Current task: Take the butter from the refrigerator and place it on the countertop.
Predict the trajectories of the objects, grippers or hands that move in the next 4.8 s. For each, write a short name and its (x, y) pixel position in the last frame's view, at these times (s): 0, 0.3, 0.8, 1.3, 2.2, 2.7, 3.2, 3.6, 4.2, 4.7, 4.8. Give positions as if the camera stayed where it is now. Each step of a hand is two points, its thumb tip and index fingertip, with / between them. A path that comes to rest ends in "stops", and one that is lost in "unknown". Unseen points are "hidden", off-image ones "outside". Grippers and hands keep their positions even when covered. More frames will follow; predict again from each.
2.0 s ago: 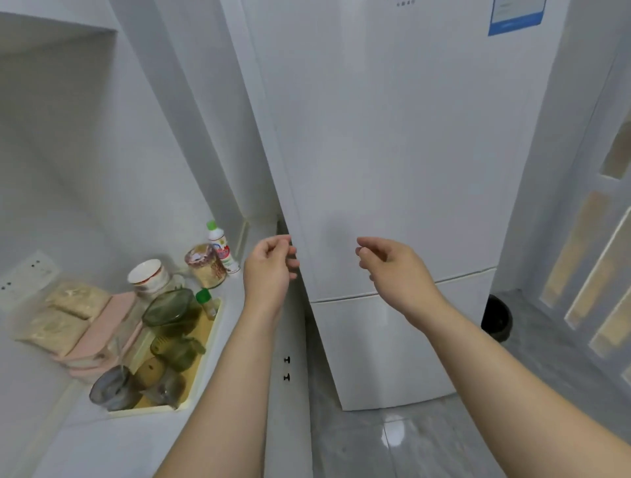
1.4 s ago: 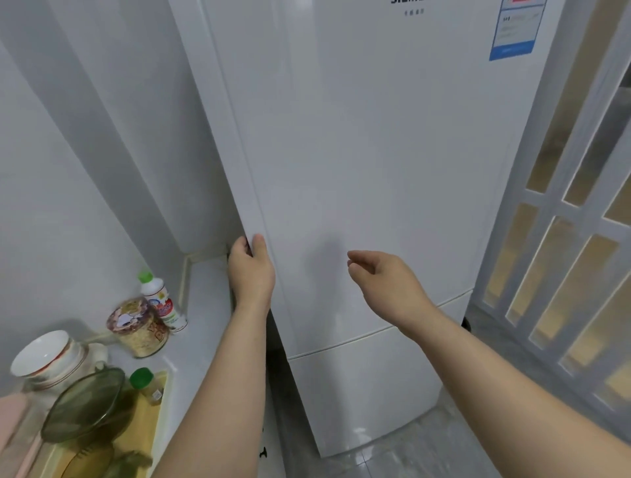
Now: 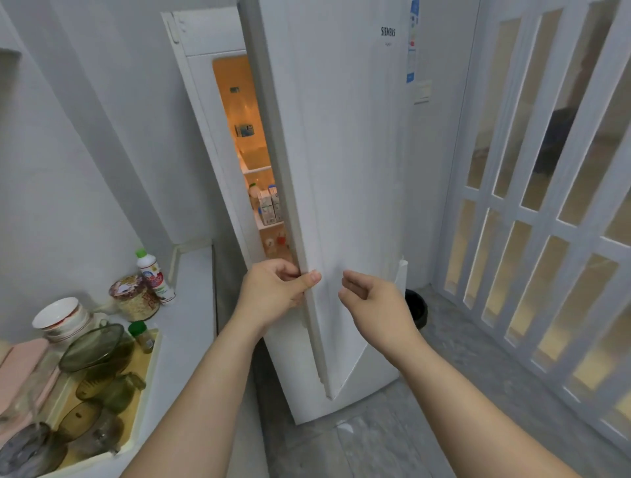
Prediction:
white upper refrigerator door: (345, 163) (390, 178) (477, 180) (493, 173) (480, 141) (480, 141) (489, 138) (477, 151) (347, 150) (299, 144) (296, 139)
small blue and gold butter pack: hidden hidden hidden (448, 244) (447, 188) (495, 170) (590, 219) (559, 221) (352, 194) (280, 196) (274, 197)
small blue and gold butter pack: hidden hidden hidden (451, 257) (471, 243) (577, 219) outside (577, 258) (384, 228) (330, 206) (325, 205)
left hand: (322, 273)/(306, 279) (375, 288)/(378, 291) (459, 274)/(464, 281) (443, 221)/(442, 216) (450, 187)/(453, 183) (507, 169)/(506, 165) (598, 220)/(598, 219) (567, 218)/(570, 207) (353, 190)/(349, 188) (276, 193)/(278, 196) (270, 192)/(272, 194)
right hand: (345, 288)/(347, 268) (406, 330)/(400, 297) (494, 332)/(491, 335) (551, 352)/(567, 369) (482, 255)/(485, 244) (590, 213)/(584, 199) outside (582, 241)/(573, 249) (385, 217)/(371, 220) (329, 199)/(321, 204) (325, 198)/(314, 201)

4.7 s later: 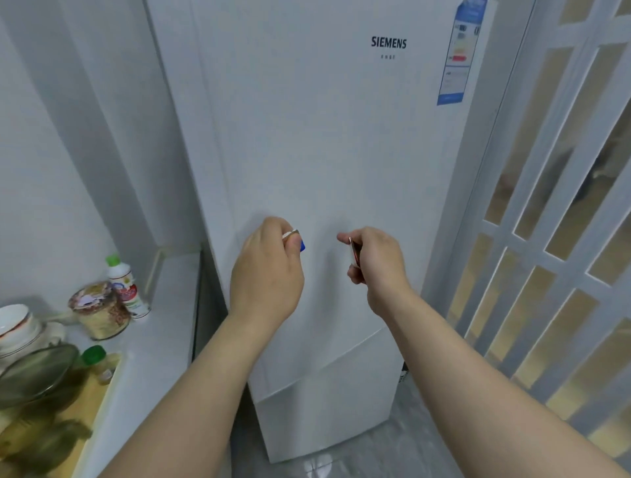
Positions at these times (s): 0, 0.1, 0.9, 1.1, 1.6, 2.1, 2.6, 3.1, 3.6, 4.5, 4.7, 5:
small blue and gold butter pack: (294, 239) (284, 235) (356, 248) (476, 305) hidden hidden hidden hidden hidden hidden hidden hidden
small blue and gold butter pack: (355, 253) (348, 248) (402, 271) (538, 351) hidden hidden hidden hidden hidden hidden hidden hidden
left hand: (289, 232)/(290, 237) (279, 226)/(281, 229) (358, 236)/(361, 240) (486, 298)/(488, 299) unknown
right hand: (356, 246)/(346, 252) (349, 240)/(334, 243) (399, 263)/(396, 260) (528, 345)/(532, 336) unknown

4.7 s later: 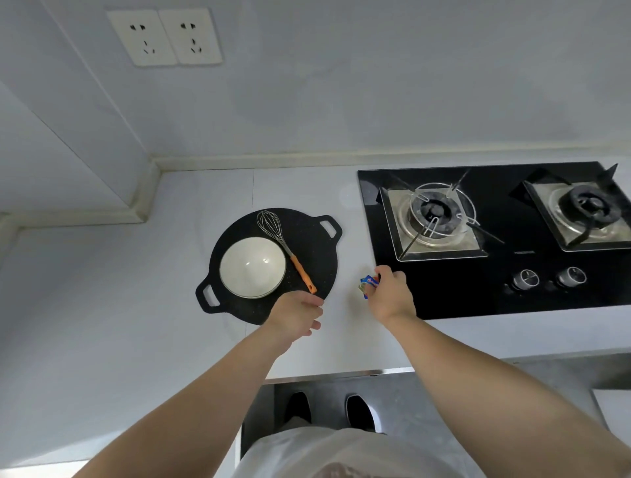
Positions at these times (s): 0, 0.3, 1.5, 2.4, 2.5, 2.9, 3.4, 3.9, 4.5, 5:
small blue and gold butter pack: (366, 287) (367, 290) (369, 287) (360, 296) (360, 296) (360, 296) (363, 295) (361, 292) (379, 289) (399, 286)
small blue and gold butter pack: (370, 283) (369, 287) (381, 283) (369, 285) (364, 291) (364, 292) (366, 291) (362, 289) (380, 286) (400, 283)
left hand: (313, 313)/(317, 305) (320, 314)/(323, 309) (317, 317)/(319, 305) (321, 309)/(324, 300) (322, 310)/(325, 301) (318, 312)/(321, 301) (317, 314)/(319, 304) (309, 320)/(312, 310) (302, 316)/(305, 308) (444, 235)/(457, 233)
right hand: (369, 285)/(377, 272) (372, 302)/(367, 273) (380, 295)/(380, 274) (373, 298)/(358, 273) (375, 301)/(353, 281) (373, 315)/(357, 269) (365, 300)/(363, 276) (379, 295)/(354, 279) (374, 291)/(357, 270) (450, 264)/(454, 255)

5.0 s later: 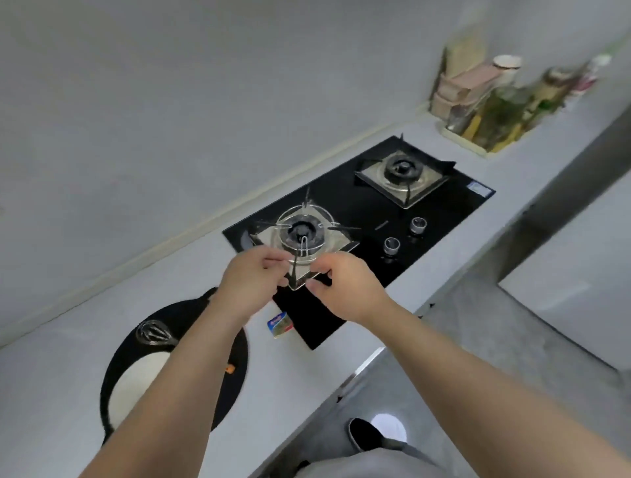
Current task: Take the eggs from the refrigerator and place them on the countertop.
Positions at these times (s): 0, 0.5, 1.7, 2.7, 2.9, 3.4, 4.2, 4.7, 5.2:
left hand: (285, 264)/(294, 257) (563, 178)/(581, 172) outside outside outside outside outside outside outside
right hand: (307, 281)/(310, 271) outside/(614, 184) outside outside outside outside outside outside outside

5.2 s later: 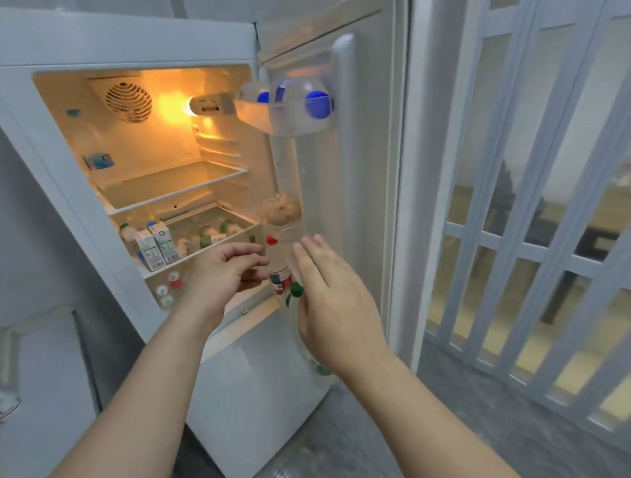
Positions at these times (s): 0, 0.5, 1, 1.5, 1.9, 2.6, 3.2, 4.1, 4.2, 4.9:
clear plastic bag of eggs: (282, 211) (282, 211) (282, 205) (278, 200) (263, 193) (259, 194) (264, 194) (268, 190) (261, 184) (249, 215)
left hand: (256, 260)/(261, 251) (257, 216)/(255, 215) (270, 204)/(268, 205) (261, 171)/(265, 176) (262, 164)/(266, 165) (250, 167)/(264, 166) (258, 162)/(274, 160) (250, 171)/(259, 172) (253, 180)/(261, 182) (254, 186)/(286, 200)
right hand: (320, 289)/(304, 245) (299, 253)/(294, 236) (290, 243)/(292, 239) (294, 226)/(289, 212) (277, 202)/(287, 195) (279, 186)/(280, 195) (270, 187)/(275, 182) (282, 174)/(277, 171) (276, 168)/(272, 163) (253, 192)/(249, 189)

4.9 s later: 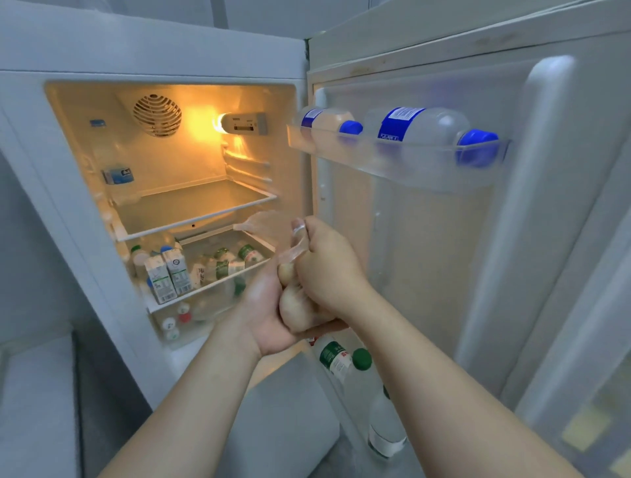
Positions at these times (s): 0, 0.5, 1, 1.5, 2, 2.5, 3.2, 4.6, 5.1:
white upper refrigerator door: (429, 237) (429, 237) (429, 237) (424, 257) (379, 262) (281, 241) (220, 222) hidden hidden
clear plastic bag of eggs: (300, 296) (366, 431) outside outside outside outside (191, 386) outside hidden
left hand: (298, 237)/(339, 260) (363, 325)/(413, 358) (584, 407)/(621, 425) (621, 384)/(610, 366) (542, 421)/(532, 412) (293, 436)/(290, 419) (114, 344)/(116, 289) outside unknown
right hand: (298, 247)/(294, 246) (366, 339)/(352, 351) outside outside outside (386, 397)/(400, 452) (198, 309)/(183, 327) outside unknown

